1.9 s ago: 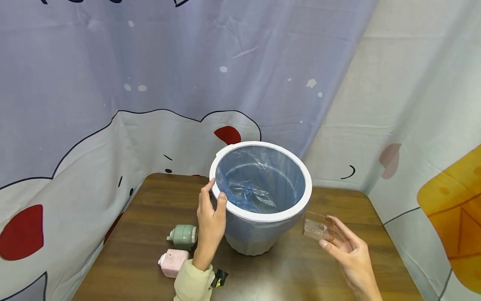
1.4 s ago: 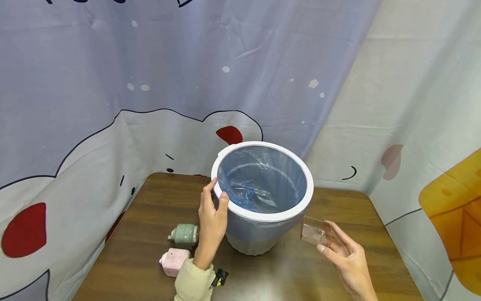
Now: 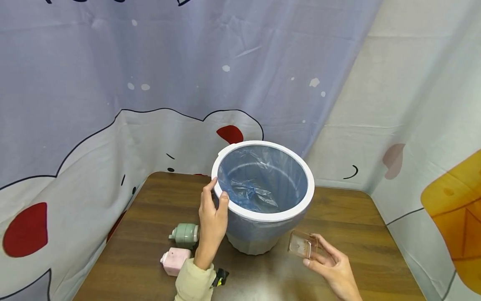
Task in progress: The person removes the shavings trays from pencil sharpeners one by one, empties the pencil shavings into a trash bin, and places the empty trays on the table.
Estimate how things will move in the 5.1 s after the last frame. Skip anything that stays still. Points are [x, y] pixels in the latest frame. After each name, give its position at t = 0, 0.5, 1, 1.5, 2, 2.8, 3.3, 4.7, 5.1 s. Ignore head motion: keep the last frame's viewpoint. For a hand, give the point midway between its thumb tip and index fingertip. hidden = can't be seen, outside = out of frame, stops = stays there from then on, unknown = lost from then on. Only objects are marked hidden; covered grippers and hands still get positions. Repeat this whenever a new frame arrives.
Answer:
clear pinkish shavings tray: [302, 245] [294, 250] [286, 256] [282, 259] [279, 262] [268, 265] [256, 267] [238, 275] [237, 275]
right hand: [307, 245] [299, 250] [290, 255] [286, 256] [281, 259] [270, 261] [258, 262] [240, 269] [240, 269]

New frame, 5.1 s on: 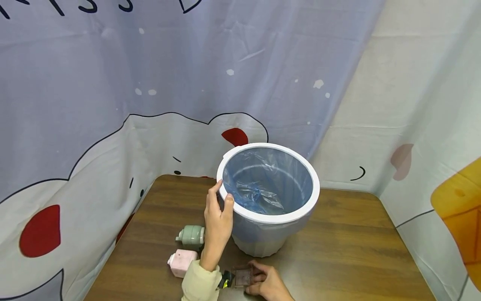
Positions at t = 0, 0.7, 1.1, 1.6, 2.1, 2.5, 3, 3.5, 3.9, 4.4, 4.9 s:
left hand: [224, 187] [225, 187] [225, 187] [225, 186] [224, 187] [225, 187] [216, 193] [199, 216] [190, 229] [199, 229] [199, 230]
right hand: [246, 271] [244, 271] [244, 270] [244, 269] [243, 272] [243, 272] [244, 273] [245, 274] [246, 266] [238, 259] [235, 259]

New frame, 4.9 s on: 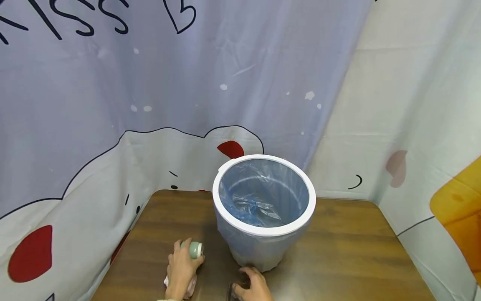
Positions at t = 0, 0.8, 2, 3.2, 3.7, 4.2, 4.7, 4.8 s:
green pencil sharpener: [192, 251] [195, 248] [212, 258] [212, 260] [212, 260] [213, 257] [211, 254] [210, 254]
left hand: [196, 244] [197, 240] [216, 251] [216, 253] [218, 253] [218, 252] [214, 248] [213, 247]
right hand: [234, 275] [226, 264] [216, 263] [215, 268] [216, 268] [218, 266] [223, 264] [223, 263]

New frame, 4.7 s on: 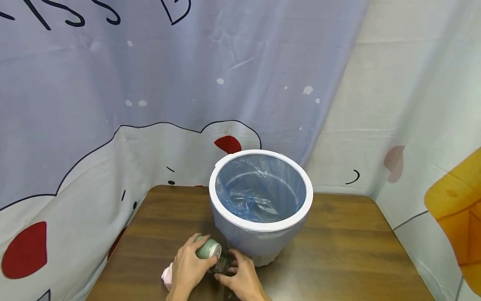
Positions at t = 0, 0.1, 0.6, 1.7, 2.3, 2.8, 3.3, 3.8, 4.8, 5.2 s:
green pencil sharpener: [207, 250] [207, 250] [201, 247] [191, 244] [191, 247] stops
dark translucent shavings tray: [222, 265] [222, 265] [221, 265] [232, 275] [235, 278] [238, 280] [241, 282] [245, 282] [265, 278] [270, 278]
left hand: [212, 244] [210, 243] [206, 239] [194, 238] [193, 240] [194, 241] [195, 242] [195, 242] [203, 198] [215, 192]
right hand: [220, 259] [221, 258] [222, 260] [234, 269] [238, 273] [241, 275] [246, 277] [251, 279] [269, 274] [274, 275]

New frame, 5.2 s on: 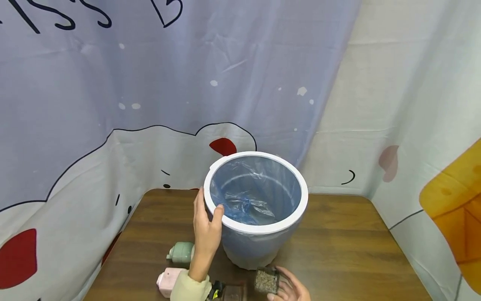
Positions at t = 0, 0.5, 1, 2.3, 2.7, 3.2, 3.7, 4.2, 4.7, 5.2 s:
dark translucent shavings tray: [267, 281] [273, 279] [278, 278] [282, 280] [282, 281] [286, 278] [289, 275] [293, 271] [295, 267] [296, 267]
right hand: [271, 277] [277, 275] [283, 274] [286, 277] [286, 277] [290, 275] [293, 273] [296, 269] [298, 266] [300, 264]

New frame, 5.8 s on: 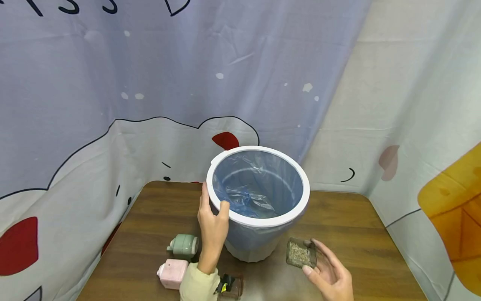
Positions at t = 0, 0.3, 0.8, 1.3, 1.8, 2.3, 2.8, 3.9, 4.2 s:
dark translucent shavings tray: [301, 253] [302, 247] [305, 233] [305, 221] [298, 210] [287, 197] [281, 192] [279, 187] [277, 186]
right hand: [307, 252] [308, 247] [311, 233] [311, 221] [303, 209] [292, 197] [286, 192] [279, 186] [276, 187]

